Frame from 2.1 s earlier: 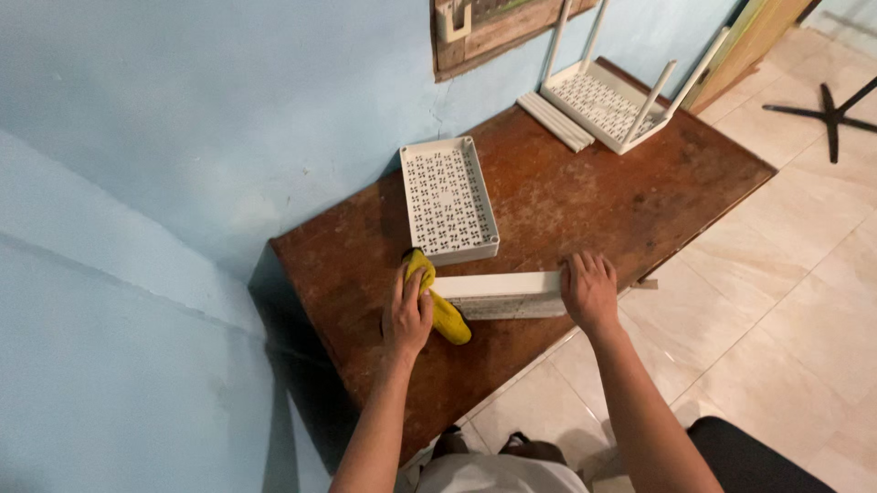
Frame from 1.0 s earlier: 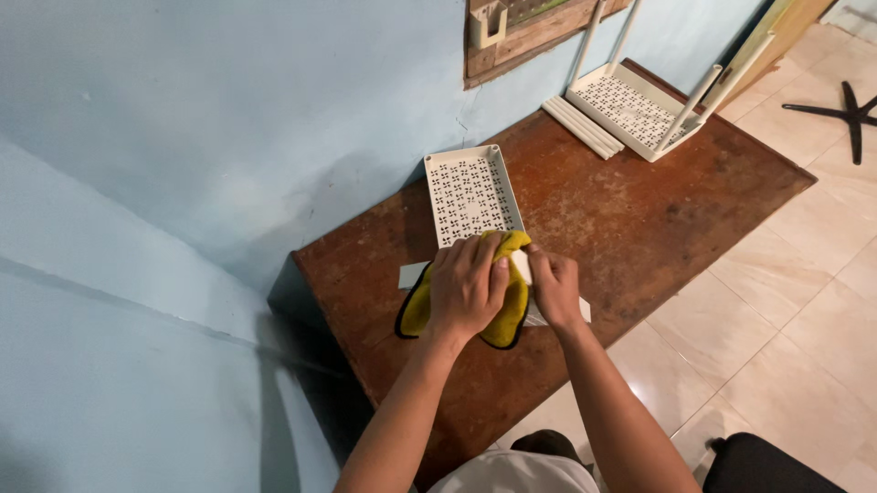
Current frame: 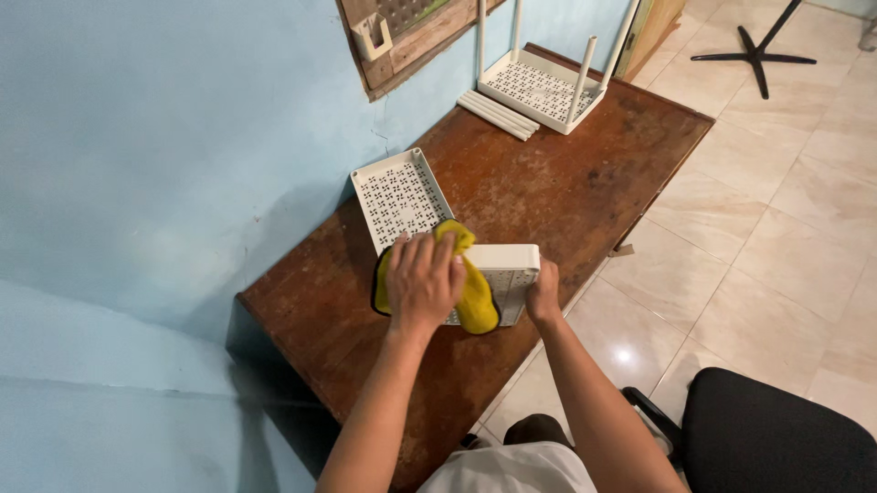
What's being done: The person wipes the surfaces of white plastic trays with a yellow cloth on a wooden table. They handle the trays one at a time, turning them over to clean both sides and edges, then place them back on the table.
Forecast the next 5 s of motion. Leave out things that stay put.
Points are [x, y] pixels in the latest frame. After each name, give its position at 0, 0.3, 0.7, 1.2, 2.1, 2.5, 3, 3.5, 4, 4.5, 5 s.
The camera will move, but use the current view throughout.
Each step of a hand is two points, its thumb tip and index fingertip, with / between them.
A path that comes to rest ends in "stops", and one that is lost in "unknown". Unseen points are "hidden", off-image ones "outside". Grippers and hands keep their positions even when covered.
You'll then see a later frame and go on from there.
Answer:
white perforated plastic tray: [488, 279] [493, 279] [497, 280] [488, 290] [484, 301] [506, 276] [452, 309] [457, 287] [479, 280] [470, 291] [481, 276]
yellow cloth with dark trim: [441, 277] [443, 272] [466, 275] [432, 277] [435, 299] [448, 299] [509, 279] [445, 288] [478, 285] [523, 269] [423, 304]
left hand: [456, 252]/[449, 230] [480, 257]/[472, 231] [494, 266]/[490, 233] [417, 271]/[415, 243] [430, 300]/[437, 276] [446, 296]/[448, 272] [542, 280]/[530, 254] [465, 265]/[447, 253] [482, 265]/[461, 254] [546, 250]/[527, 239] [435, 280]/[411, 273]
right hand: [536, 256]/[514, 260] [539, 257]/[518, 260] [537, 261]/[520, 265] [526, 230]/[520, 232] [494, 252]/[507, 261] [552, 230]/[558, 244] [541, 258]/[524, 270] [531, 242]/[517, 259] [551, 228]/[543, 249] [537, 240]/[521, 243] [548, 226]/[536, 244]

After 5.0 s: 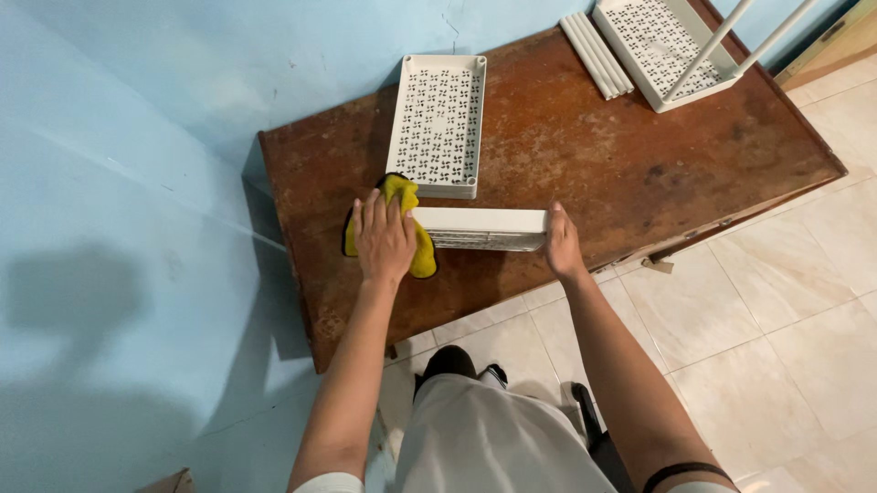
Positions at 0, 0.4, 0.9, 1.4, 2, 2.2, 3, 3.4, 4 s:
white perforated plastic tray: [463, 227] [438, 235] [466, 230] [450, 230] [463, 231] [449, 228] [459, 244] [427, 229] [435, 239]
yellow cloth with dark trim: [392, 227] [501, 226] [414, 219] [510, 233] [409, 226] [462, 231] [400, 234] [453, 238] [369, 217]
left hand: [411, 211]/[397, 193] [525, 234]/[516, 209] [424, 208]/[416, 185] [539, 240]/[532, 213] [424, 203]/[411, 185] [497, 221]/[489, 201] [422, 215]/[413, 193] [478, 238]/[477, 211] [401, 213]/[401, 187]
right hand: [558, 208]/[539, 221] [540, 218]/[521, 212] [565, 221]/[546, 229] [556, 222]/[536, 217] [553, 222]/[533, 227] [555, 221]/[531, 230] [551, 232]/[532, 234] [497, 221]/[503, 223] [451, 220]/[460, 225]

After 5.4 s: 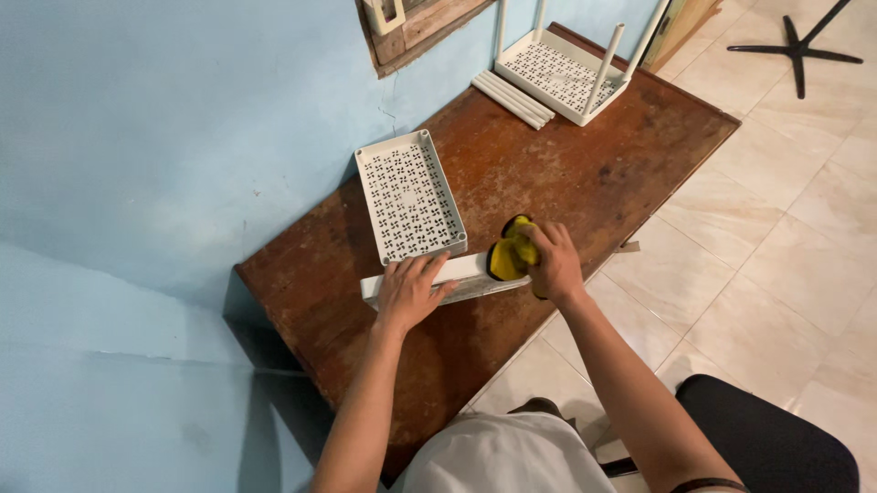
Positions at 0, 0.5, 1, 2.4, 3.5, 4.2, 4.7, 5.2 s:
white perforated plastic tray: [452, 281] [458, 278] [455, 281] [447, 259] [478, 249] [497, 235] [517, 238] [518, 238]
yellow cloth with dark trim: [514, 252] [454, 268] [521, 260] [520, 272] [538, 260] [535, 247] [538, 264] [555, 203]
left hand: [453, 284]/[443, 252] [435, 296]/[433, 266] [398, 291]/[386, 267] [453, 244]/[431, 204] [501, 235]/[477, 198] [539, 222]/[508, 197] [560, 219]/[530, 193] [548, 220]/[526, 191]
right hand: [532, 253]/[523, 228] [441, 297]/[436, 257] [507, 273]/[503, 242] [531, 249]/[520, 234] [544, 233]/[530, 227] [545, 219]/[528, 215] [553, 230]/[537, 223] [565, 183]/[552, 174]

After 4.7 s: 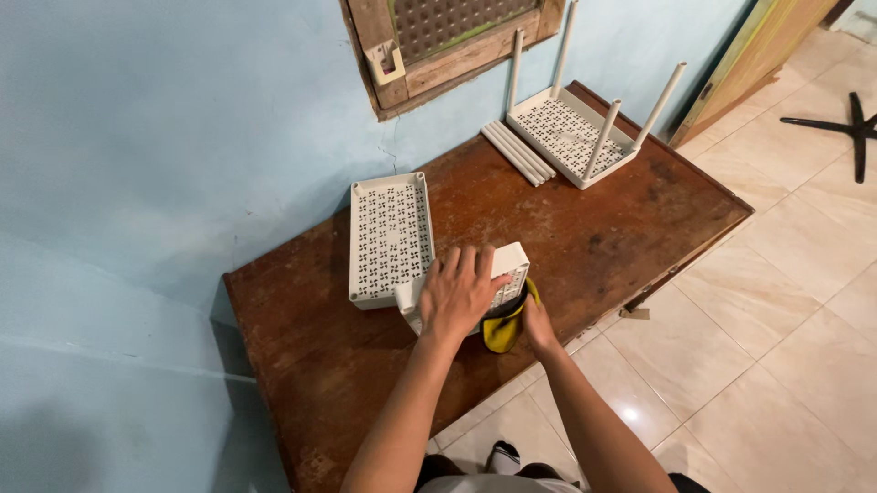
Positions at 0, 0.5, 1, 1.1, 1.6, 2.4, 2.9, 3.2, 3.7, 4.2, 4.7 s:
white perforated plastic tray: [466, 292] [469, 292] [466, 290] [466, 293] [474, 286] [467, 287] [453, 287] [444, 295] [475, 309] [509, 300] [583, 227]
yellow cloth with dark trim: [508, 319] [516, 262] [515, 297] [517, 269] [515, 319] [533, 284] [515, 294] [485, 260] [448, 291] [530, 268] [541, 228]
left hand: [511, 281]/[486, 250] [502, 279]/[483, 248] [512, 275]/[493, 239] [506, 278]/[492, 245] [514, 277]/[502, 241] [511, 277]/[498, 238] [494, 284]/[484, 246] [461, 288]/[447, 254] [437, 316]/[417, 282] [493, 305]/[478, 281] [552, 247]/[536, 223]
right hand: [527, 287]/[515, 277] [526, 244]/[517, 234] [528, 266]/[515, 253] [535, 252]/[523, 235] [529, 291]/[524, 282] [553, 270]/[541, 260] [537, 266]/[518, 261] [481, 255]/[483, 236] [426, 296]/[428, 271] [525, 263]/[532, 239] [540, 234]/[540, 204]

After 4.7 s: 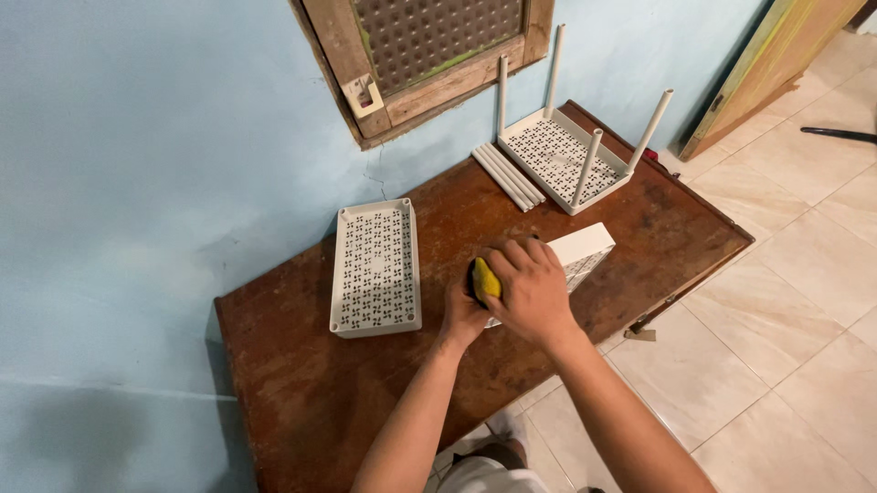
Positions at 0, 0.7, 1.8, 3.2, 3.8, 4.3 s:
white perforated plastic tray: [543, 270] [544, 224] [578, 213] [586, 204] [540, 227] [476, 255]
yellow cloth with dark trim: [485, 279] [533, 202] [592, 194] [595, 187] [526, 220] [488, 290]
left hand: [510, 290]/[495, 263] [525, 237]/[510, 216] [559, 227]/[529, 203] [586, 213]/[560, 185] [532, 256]/[501, 238] [461, 291]/[427, 291]
right hand: [484, 286]/[485, 254] [525, 206]/[534, 189] [571, 189]/[577, 183] [585, 179]/[582, 174] [529, 236]/[526, 216] [499, 306]/[485, 289]

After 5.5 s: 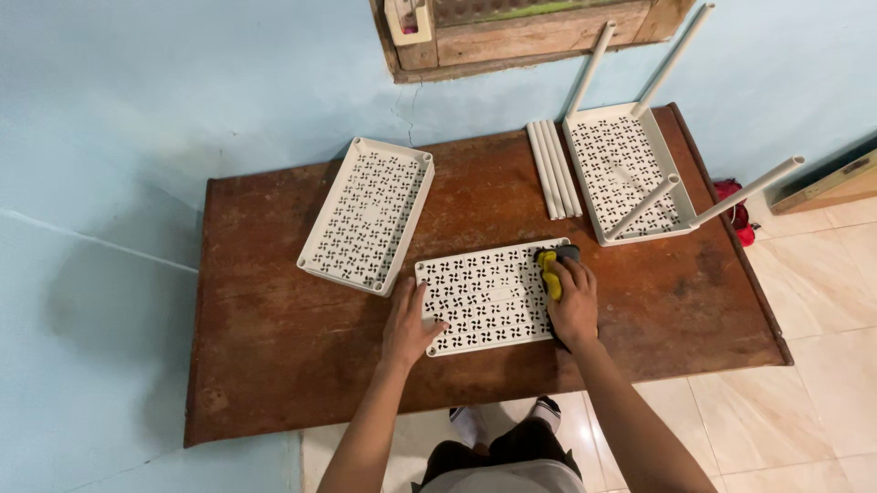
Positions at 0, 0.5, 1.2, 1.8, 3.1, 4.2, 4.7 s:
white perforated plastic tray: [496, 296] [508, 304] [508, 300] [508, 297] [514, 304] [501, 308] [500, 304]
yellow cloth with dark trim: [554, 270] [464, 295] [460, 279] [531, 261] [473, 278] [506, 264] [456, 285]
left hand: [448, 325]/[423, 283] [454, 337]/[433, 286] [455, 336]/[433, 283] [459, 326]/[438, 284] [462, 336]/[440, 291] [441, 337]/[420, 288] [441, 331]/[421, 292]
right hand: [552, 298]/[552, 267] [448, 306]/[444, 284] [441, 285]/[450, 253] [514, 274]/[531, 248] [472, 297]/[472, 270] [495, 285]/[508, 258] [457, 311]/[459, 289]

